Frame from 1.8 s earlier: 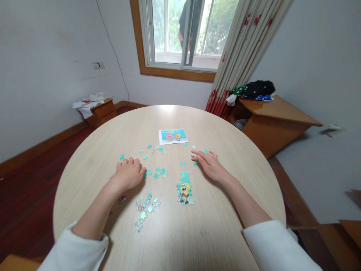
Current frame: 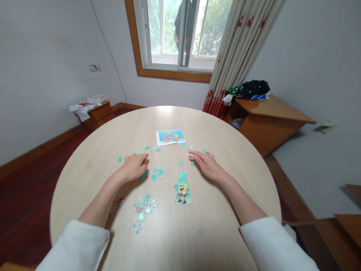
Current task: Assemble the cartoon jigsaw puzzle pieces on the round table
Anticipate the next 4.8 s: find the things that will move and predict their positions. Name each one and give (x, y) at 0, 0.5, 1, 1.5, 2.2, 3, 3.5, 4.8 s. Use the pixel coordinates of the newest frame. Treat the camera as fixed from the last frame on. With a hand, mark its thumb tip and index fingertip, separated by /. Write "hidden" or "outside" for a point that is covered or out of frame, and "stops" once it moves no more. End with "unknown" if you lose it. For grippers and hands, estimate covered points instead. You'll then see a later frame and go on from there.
left hand: (142, 166)/(149, 162) (145, 169)/(149, 168) (145, 172)/(149, 173) (145, 172)/(149, 173) (145, 172)/(151, 172) (144, 170)/(149, 173) (144, 170)/(149, 172) (144, 172)/(150, 169)
right hand: (194, 156)/(187, 153) (193, 156)/(186, 153) (193, 156)/(187, 153) (194, 157)/(187, 154) (193, 163)/(190, 173) (216, 159)/(213, 168) (207, 154)/(204, 162) (225, 151)/(220, 158)

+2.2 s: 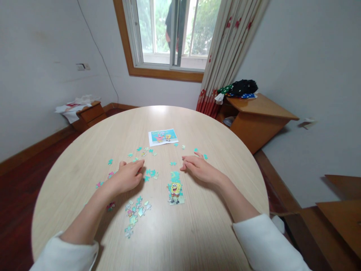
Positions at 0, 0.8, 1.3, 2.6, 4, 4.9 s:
right hand: (186, 162)/(183, 172) (208, 158)/(205, 167) (199, 153)/(196, 161) (217, 149)/(212, 156) (207, 159)/(203, 156) (201, 163)/(199, 162)

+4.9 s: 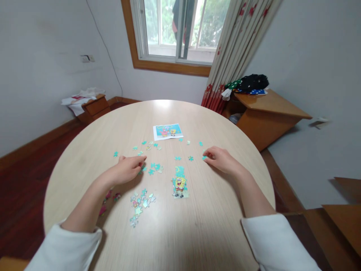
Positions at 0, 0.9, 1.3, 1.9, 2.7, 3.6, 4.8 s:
left hand: (139, 167)/(143, 170) (133, 170)/(137, 175) (129, 172)/(134, 177) (121, 192)/(126, 194) (135, 202)/(145, 201) (134, 204)/(142, 205) (118, 211)/(136, 191)
right hand: (206, 159)/(203, 158) (204, 157)/(198, 157) (205, 158)/(198, 157) (205, 158)/(197, 158) (204, 158)/(196, 157) (179, 181)/(177, 157) (188, 162)/(184, 152)

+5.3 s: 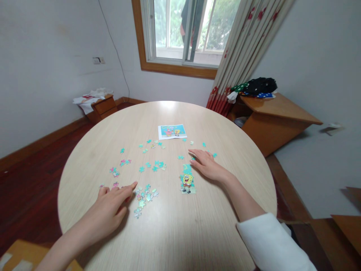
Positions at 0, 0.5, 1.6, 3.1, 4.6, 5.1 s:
pale blue patterned puzzle piece: (138, 192) (138, 192) (137, 191) (151, 177) (162, 174) (164, 173)
left hand: (121, 205)/(138, 189) (119, 212)/(135, 199) (132, 205)/(138, 193) (147, 182)/(148, 185) (158, 174)/(160, 174) (160, 174)/(162, 173)

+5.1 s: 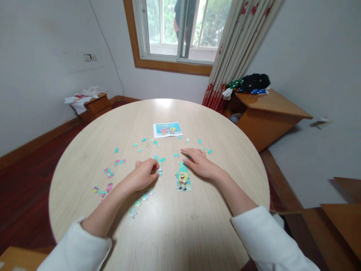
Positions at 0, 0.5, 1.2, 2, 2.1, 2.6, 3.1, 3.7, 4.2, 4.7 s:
pale blue patterned puzzle piece: (160, 172) (157, 168) (152, 165) (147, 162) stops
left hand: (156, 172)/(158, 172) (152, 169)/(154, 169) (145, 161)/(148, 161) (142, 163)/(145, 163) (142, 163)/(145, 163) (142, 164)/(145, 164) (141, 164)/(145, 164) (143, 161)/(142, 165) (146, 159)/(139, 164) (144, 158)/(138, 164)
right hand: (184, 160)/(179, 152) (183, 161)/(178, 153) (182, 162)/(178, 156) (181, 167)/(175, 152) (180, 168)/(174, 152) (180, 168)/(174, 154) (180, 167)/(174, 155) (184, 160)/(175, 157) (188, 162)/(181, 169) (188, 161)/(180, 168)

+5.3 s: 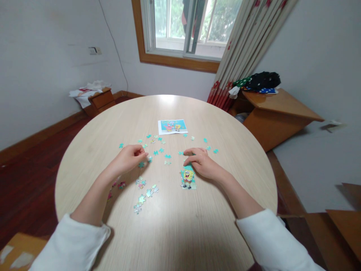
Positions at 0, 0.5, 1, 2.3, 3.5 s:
left hand: (147, 153)/(142, 159) (143, 152)/(139, 157) (131, 142)/(134, 145) (132, 143)/(132, 139) (139, 151)/(139, 142)
right hand: (194, 162)/(184, 168) (194, 156)/(186, 161) (195, 158)/(186, 161) (190, 156)/(187, 155) (191, 151)/(186, 145)

